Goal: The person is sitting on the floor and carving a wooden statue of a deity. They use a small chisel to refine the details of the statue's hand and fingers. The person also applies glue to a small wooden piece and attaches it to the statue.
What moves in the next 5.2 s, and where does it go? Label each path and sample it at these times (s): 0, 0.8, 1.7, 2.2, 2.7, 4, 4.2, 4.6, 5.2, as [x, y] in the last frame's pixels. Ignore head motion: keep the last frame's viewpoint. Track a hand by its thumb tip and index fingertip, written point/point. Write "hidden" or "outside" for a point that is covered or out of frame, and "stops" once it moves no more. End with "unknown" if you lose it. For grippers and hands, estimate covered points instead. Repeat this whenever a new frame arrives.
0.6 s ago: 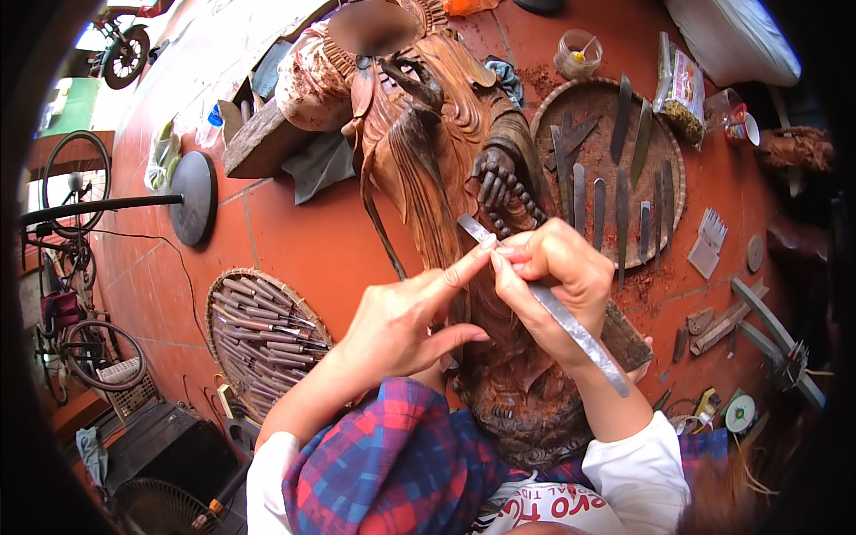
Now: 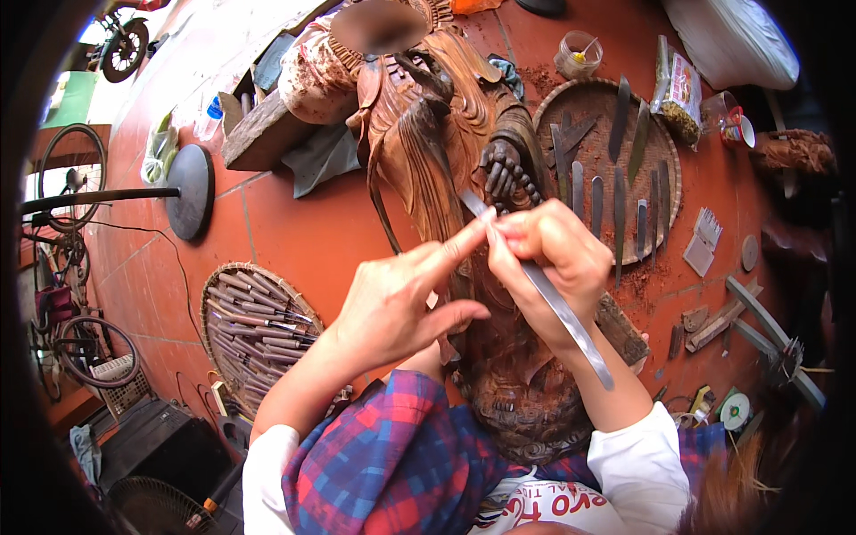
long flat metal carving blade: [539, 282] [663, 265] [610, 264] [652, 259] [667, 234] [639, 157] [705, 73] hidden [354, 210]
left hand: [483, 315]/[487, 211] [380, 265]/[379, 268] [435, 334]/[421, 337] [436, 332]/[420, 336] [425, 328]/[415, 329] [373, 297]/[357, 297] [345, 236]/[339, 205] [475, 149]/[487, 61] [480, 207]/[470, 160]
right hand: [496, 235]/[525, 255] [646, 256]/[666, 258] [619, 254]/[587, 282] [659, 244]/[630, 252] [644, 240]/[638, 238] [632, 164]/[635, 131] [707, 94]/[667, 56] unknown

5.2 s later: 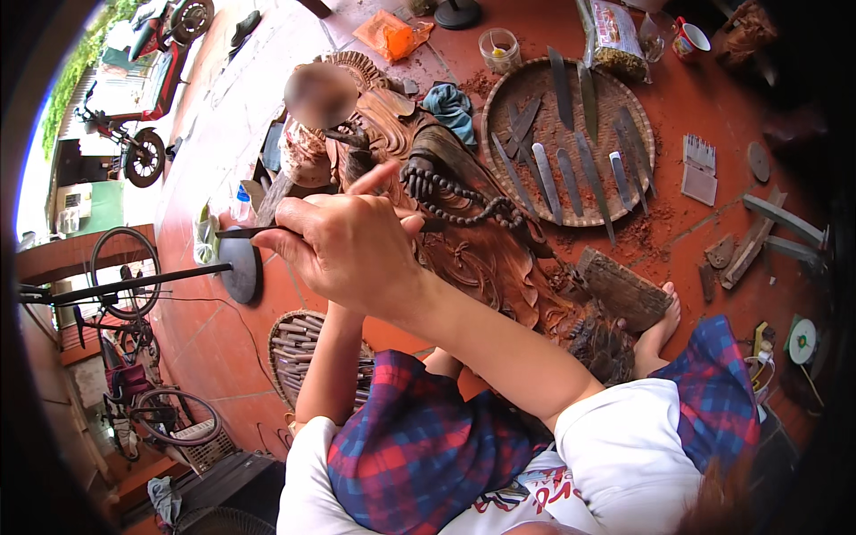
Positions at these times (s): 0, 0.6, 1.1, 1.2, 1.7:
long flat metal carving blade: [318, 230] [346, 195] [369, 167] [374, 167] [378, 154]
left hand: [416, 208]/[399, 178] [435, 203]/[414, 183] [455, 203]/[430, 166] [456, 202]/[434, 172] [444, 192]/[412, 163]
right hand: [259, 241]/[291, 229] [306, 164]/[334, 174] [324, 155]/[339, 182] [329, 158]/[345, 183] [324, 134]/[337, 165]

